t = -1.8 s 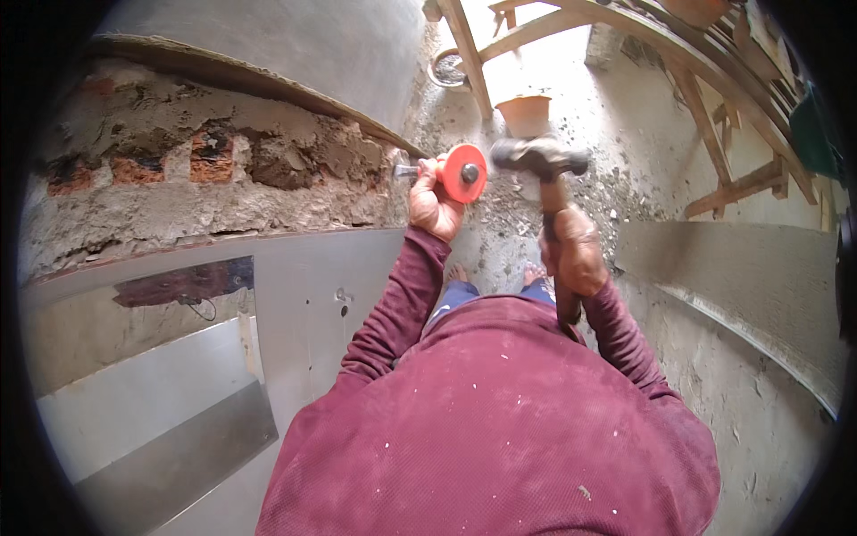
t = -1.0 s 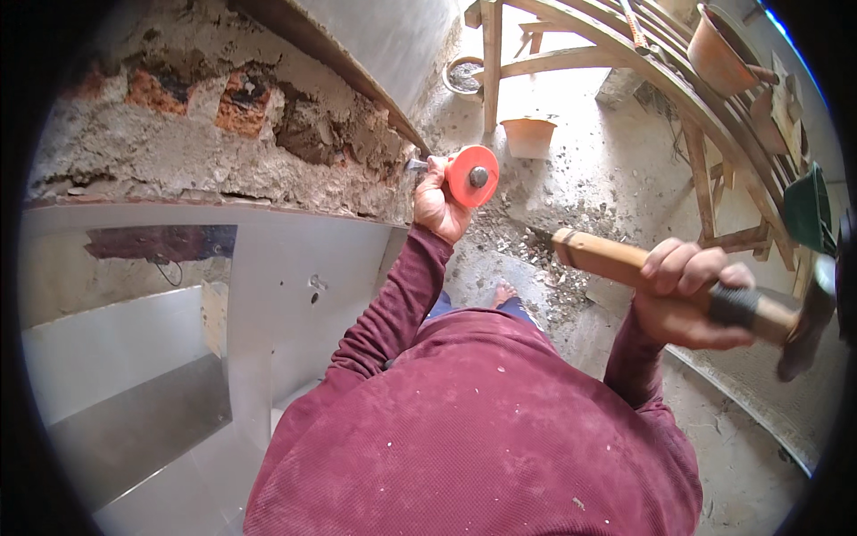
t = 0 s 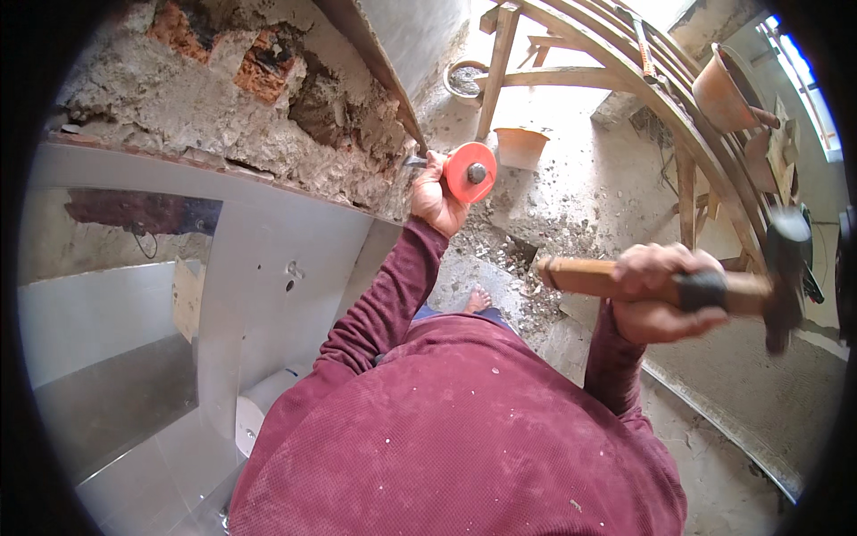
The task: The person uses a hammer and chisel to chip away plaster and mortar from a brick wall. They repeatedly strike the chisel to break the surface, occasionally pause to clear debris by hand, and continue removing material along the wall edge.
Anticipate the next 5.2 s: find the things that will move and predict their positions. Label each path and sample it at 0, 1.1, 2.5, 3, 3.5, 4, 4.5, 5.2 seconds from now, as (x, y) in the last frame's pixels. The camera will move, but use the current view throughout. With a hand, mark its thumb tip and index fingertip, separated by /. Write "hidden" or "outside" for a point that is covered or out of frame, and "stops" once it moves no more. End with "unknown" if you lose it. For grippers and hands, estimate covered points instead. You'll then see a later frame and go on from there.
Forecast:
ball-peen hammer with wooden handle: (699, 289) (529, 229) (634, 146) (642, 118) (588, 104) (595, 113) (608, 102) (568, 121)
chisel with orange hand guard: (451, 170) (449, 169) (477, 127) (467, 112) (465, 111) (469, 118) (461, 111) (464, 110)
left hand: (432, 155)/(440, 152) (433, 152)/(462, 143) (466, 103)/(475, 120) (446, 88)/(466, 102) (446, 90)/(467, 99) (453, 97)/(469, 108) (435, 92)/(461, 99) (445, 90)/(467, 99)
right hand: (723, 320)/(691, 257) (527, 238)/(531, 243) (647, 143)/(618, 151) (660, 114)/(633, 114) (593, 89)/(576, 105) (604, 99)/(589, 116) (622, 90)/(601, 111) (571, 125)/(566, 145)

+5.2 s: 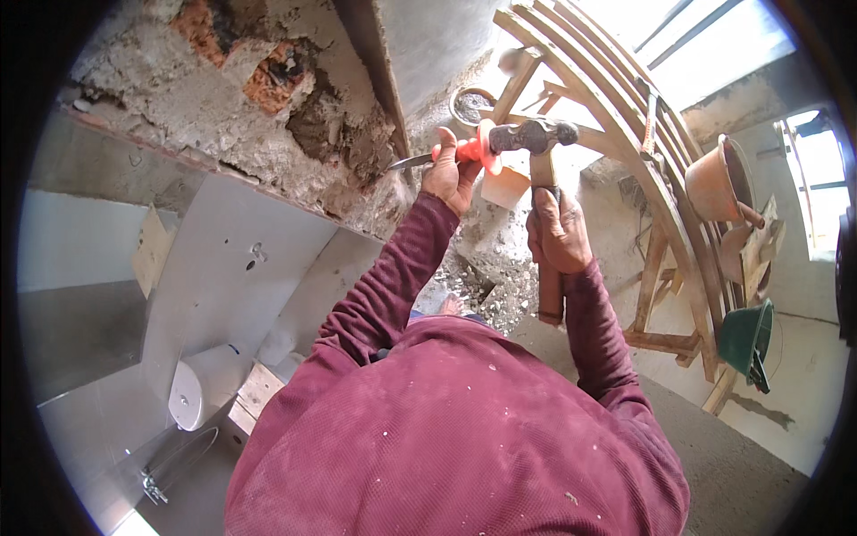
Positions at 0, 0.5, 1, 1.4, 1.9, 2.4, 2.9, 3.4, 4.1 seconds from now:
ball-peen hammer with wooden handle: (545, 192) (607, 206) (625, 210) (627, 204) (600, 212) (582, 276) (573, 288) (524, 275) (536, 268)
chisel with orange hand guard: (453, 153) (457, 155) (450, 153) (445, 152) (454, 213) (444, 200) (435, 200) stops
left hand: (440, 129)/(458, 142) (439, 132)/(460, 142) (423, 135)/(452, 137) (418, 135)/(446, 139) (442, 192)/(456, 202) (433, 182)/(442, 187) (425, 181)/(432, 189) (424, 184)/(433, 189) (419, 181)/(429, 181)
right hand: (547, 196)/(537, 212) (617, 200)/(594, 212) (644, 213)/(611, 198) (652, 202)/(607, 190) (588, 217)/(576, 220) (555, 272)/(560, 270) (535, 279)/(545, 276) (503, 279)/(506, 278) (509, 278)/(513, 283)

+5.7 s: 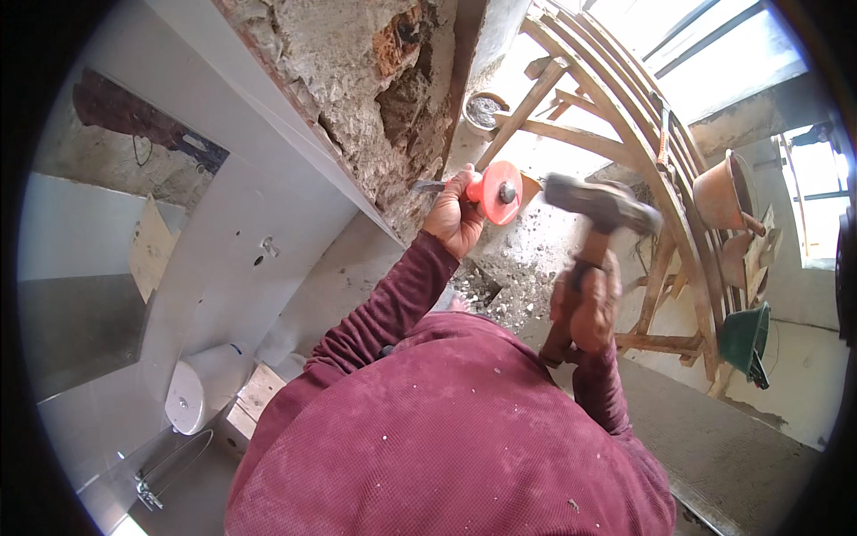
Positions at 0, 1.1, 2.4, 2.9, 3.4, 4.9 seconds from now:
ball-peen hammer with wooden handle: (591, 255) (585, 274) (564, 260) (602, 288) (555, 270) (561, 329)
chisel with orange hand guard: (471, 190) (471, 197) (465, 202) (463, 198) (463, 205) (450, 245)
left hand: (465, 168)/(470, 168) (465, 177)/(467, 179) (453, 181)/(469, 182) (445, 178)/(465, 177) (462, 183)/(465, 187) (453, 225)/(451, 223)
right hand: (593, 269)/(578, 251) (555, 283)/(554, 275) (555, 268)/(549, 279) (577, 286)/(559, 298) (543, 276)/(540, 282) (554, 332)/(545, 337)

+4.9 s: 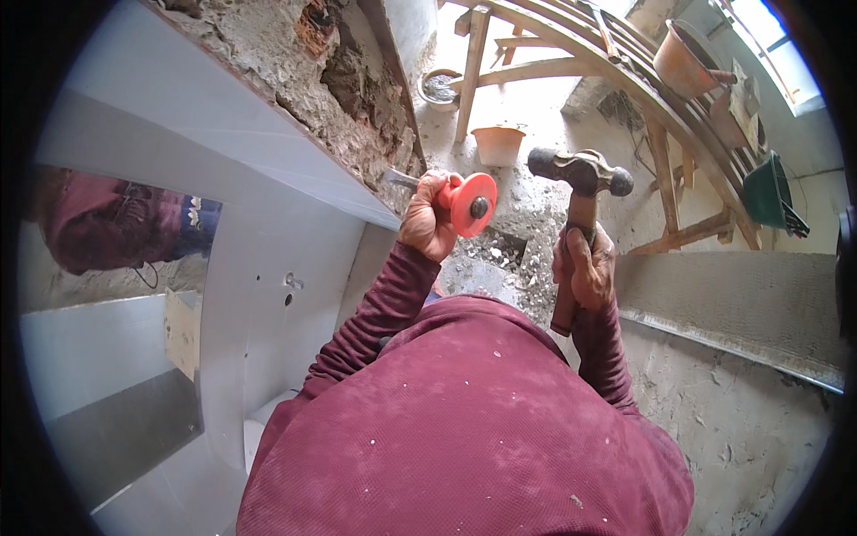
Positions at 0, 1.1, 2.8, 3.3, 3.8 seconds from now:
ball-peen hammer with wooden handle: (580, 225) (547, 230) (534, 233) (543, 261) (506, 331)
chisel with orange hand guard: (446, 196) (438, 190) (421, 201) (418, 281) (363, 308)
left hand: (440, 177)/(438, 176) (429, 162)/(440, 159) (407, 173)/(417, 174) (413, 259)/(419, 269) (375, 316)/(378, 308)
right hand: (573, 229)/(569, 241) (544, 232)/(539, 246) (531, 251)/(530, 243) (531, 262)/(534, 269) (486, 352)/(494, 346)

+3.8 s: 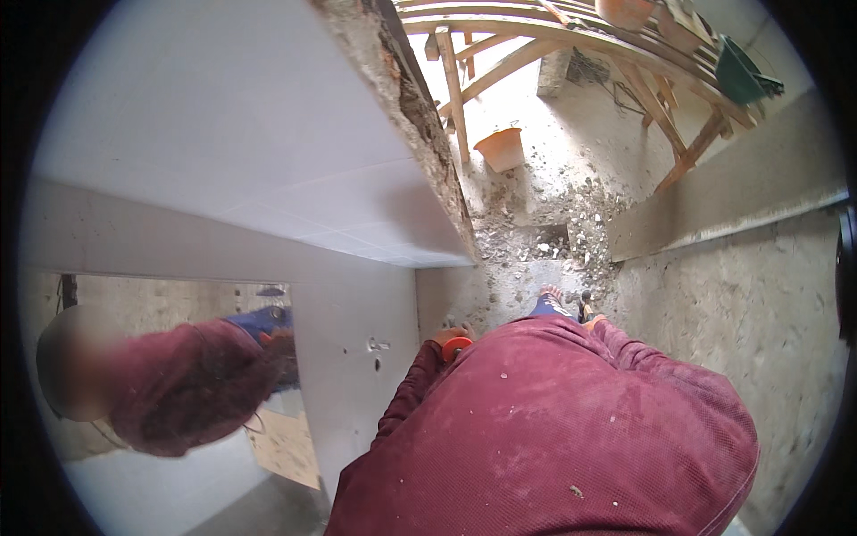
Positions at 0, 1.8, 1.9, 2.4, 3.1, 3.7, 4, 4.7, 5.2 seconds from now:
ball-peen hammer with wooden handle: (587, 311) (496, 184) (480, 190) (478, 186) (497, 182) (493, 216) (499, 262) (553, 272) (630, 264)
chisel with orange hand guard: (454, 344) (402, 358) (403, 357) (399, 358) (396, 352) (407, 351) (402, 343) (453, 308) (517, 260)
left hand: (469, 346)/(468, 339) (412, 358)/(405, 353) (411, 360)/(405, 356) (411, 361)/(403, 356) (407, 352)/(399, 350) (417, 353)/(410, 347) (414, 348)/(407, 343) (459, 306)/(458, 302) (518, 256)/(511, 237)
right hand: (578, 338)/(581, 330) (477, 189)/(488, 178) (469, 199)/(479, 190) (480, 193)/(486, 187) (489, 188)/(497, 181) (486, 223)/(495, 209) (493, 268)/(498, 257) (537, 275)/(544, 270) (617, 264)/(619, 268)

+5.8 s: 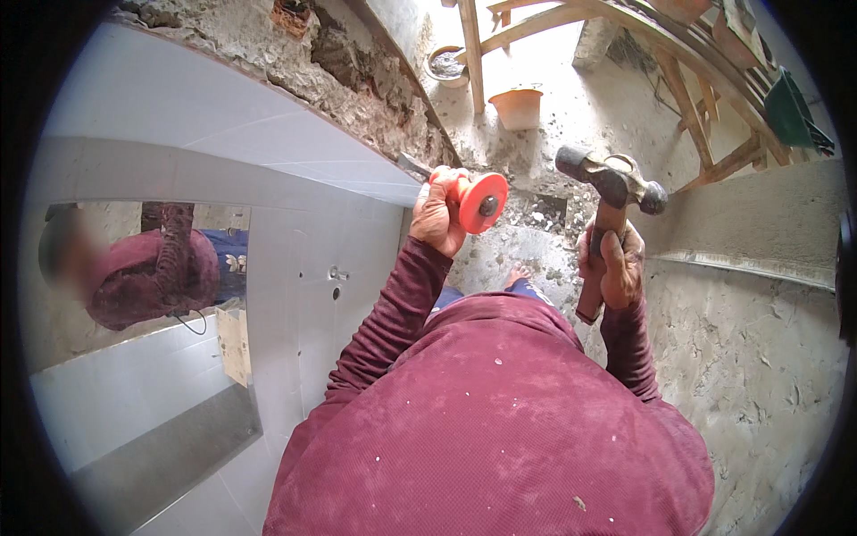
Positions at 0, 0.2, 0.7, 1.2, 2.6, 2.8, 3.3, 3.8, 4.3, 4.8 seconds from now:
ball-peen hammer with wooden handle: (609, 225) (638, 241) (602, 245) (623, 252) (539, 213) (558, 224) (543, 284) (511, 262) (601, 72) outside
chisel with orange hand guard: (457, 190) (457, 188) (448, 185) (456, 181) (448, 180) (438, 202) (457, 275) (415, 265) (433, 251) (424, 269)
left hand: (450, 176)/(449, 176) (443, 172)/(448, 173) (440, 164)/(442, 169) (446, 166)/(450, 167) (430, 165)/(442, 161) (434, 187)/(441, 187) (464, 281)/(464, 283) (420, 270)/(429, 261) (439, 262)/(439, 242) (446, 270)/(439, 261)
right hand: (610, 232)/(593, 230) (654, 261)/(619, 222) (592, 257)/(574, 253) (607, 266)/(586, 248) (543, 237)/(544, 224) (554, 236)/(549, 230) (529, 296)/(535, 295) (498, 289)/(513, 256) (600, 101)/(611, 90) (626, 11)/(629, 2)

